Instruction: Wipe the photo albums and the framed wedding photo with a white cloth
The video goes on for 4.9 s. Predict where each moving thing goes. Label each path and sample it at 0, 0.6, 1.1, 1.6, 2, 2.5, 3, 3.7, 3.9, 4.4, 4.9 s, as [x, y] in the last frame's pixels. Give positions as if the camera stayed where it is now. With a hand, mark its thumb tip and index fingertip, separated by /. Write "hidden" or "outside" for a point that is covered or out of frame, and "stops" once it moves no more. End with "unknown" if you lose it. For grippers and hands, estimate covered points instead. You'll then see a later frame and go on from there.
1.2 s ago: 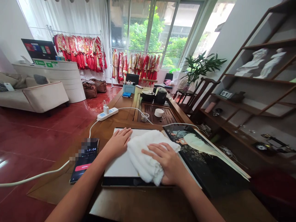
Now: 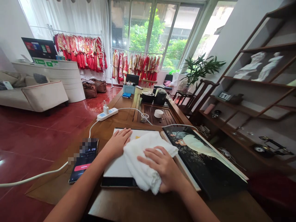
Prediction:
white cloth: [146, 160] [159, 148] [148, 156] [147, 161] [157, 150] [145, 161] [152, 156] [146, 162] [142, 166] [152, 154] [149, 156]
right hand: [154, 180]/[138, 157] [158, 164]/[149, 143] [156, 174]/[142, 152] [157, 181]/[139, 158] [158, 165]/[147, 145] [155, 181]/[138, 159] [156, 175]/[142, 154] [151, 184]/[139, 159] [148, 191]/[135, 164] [158, 171]/[149, 149] [158, 171]/[147, 150]

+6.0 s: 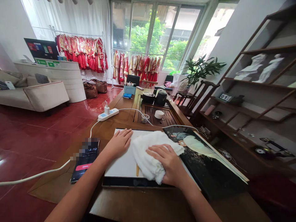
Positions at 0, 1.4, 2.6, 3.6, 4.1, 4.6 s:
white cloth: [152, 155] [153, 153] [202, 145] [207, 149] stops
white wedding photo panel with yellow stand: [129, 158] [129, 158] [129, 158] [129, 158] [129, 158] [140, 154]
left hand: [131, 140]/[134, 133] [131, 140]/[134, 133] [131, 140]/[134, 133] [130, 139]/[134, 133] [126, 135]/[126, 129] [122, 134]/[119, 129]
right hand: [155, 169]/[146, 153] [155, 171]/[146, 152] [202, 154]/[190, 138] [173, 158]/[169, 144] [163, 152]/[164, 147] [162, 151]/[161, 149]

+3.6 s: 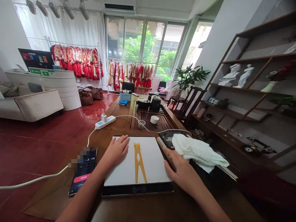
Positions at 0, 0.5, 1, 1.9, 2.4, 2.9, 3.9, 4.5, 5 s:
white wedding photo panel with yellow stand: [138, 160] [138, 160] [137, 160] [167, 153] hidden hidden [194, 152] stops
wooden framed wedding photo with black back: [137, 189] [137, 189] [137, 189] [137, 189] [137, 189] [137, 189] [137, 189] [140, 161] [143, 158]
left hand: [128, 146]/[131, 140] [124, 142]/[124, 136] [120, 141]/[116, 137] [122, 134]/[124, 129] [128, 142]/[129, 140] [129, 144]/[130, 141] [172, 203]/[175, 185] [179, 203]/[170, 185] [180, 198]/[173, 182]
right hand: [168, 162]/[164, 149] [159, 157]/[160, 152] [158, 156]/[158, 154] [194, 156]/[191, 153] unknown

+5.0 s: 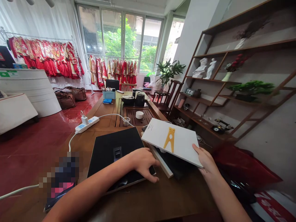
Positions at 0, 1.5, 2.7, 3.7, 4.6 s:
white wedding photo panel with yellow stand: [171, 139] [172, 139] [163, 148] [162, 152] [161, 153]
wooden framed wedding photo with black back: [119, 155] [115, 157] [94, 170] [104, 164] [116, 157]
left hand: [158, 183]/[153, 170] [131, 157]/[126, 156] outside/[72, 195] [81, 161]/[73, 148] [98, 153]/[99, 152]
right hand: [190, 147]/[191, 147] [192, 147]/[194, 147] [190, 150]/[191, 147] [190, 154]/[190, 149] [187, 154]/[187, 150]

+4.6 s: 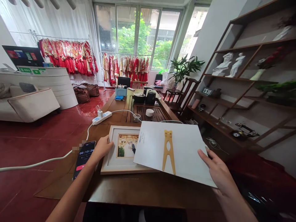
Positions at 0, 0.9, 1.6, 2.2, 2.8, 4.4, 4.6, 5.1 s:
white wedding photo panel with yellow stand: [170, 149] [154, 145] [154, 145] [154, 146] [158, 128] [130, 135] [130, 138] [134, 143]
wooden framed wedding photo with black back: [127, 148] [123, 150] [120, 150] [133, 165] stops
left hand: [112, 142]/[113, 142] [112, 143]/[110, 145] [113, 143]/[111, 144] [116, 140]/[114, 136] [141, 140]/[141, 126] [108, 127]/[109, 129] [110, 127]/[110, 128] [118, 133]/[119, 132]
right hand: [196, 151]/[197, 148] [176, 143]/[177, 142] [174, 145]/[176, 143] [175, 145]/[177, 144] [171, 141]/[176, 136] [151, 123]/[151, 118] [149, 129]/[148, 126] [152, 136]/[152, 134]

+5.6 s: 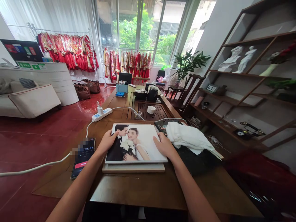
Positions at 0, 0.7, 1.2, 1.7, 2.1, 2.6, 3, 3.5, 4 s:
left hand: [121, 131]/[120, 133] [117, 132]/[117, 137] [117, 131]/[116, 137] [118, 131]/[118, 135] [119, 132]/[118, 135] [117, 133]/[117, 135] [114, 132]/[117, 135] stops
right hand: [155, 137]/[155, 136] [155, 137]/[156, 135] [155, 137]/[156, 136] [154, 138]/[155, 139] [154, 138]/[155, 141] [153, 139]/[155, 141] [153, 139]/[155, 141] [153, 139]/[154, 141] [159, 137]/[161, 131]

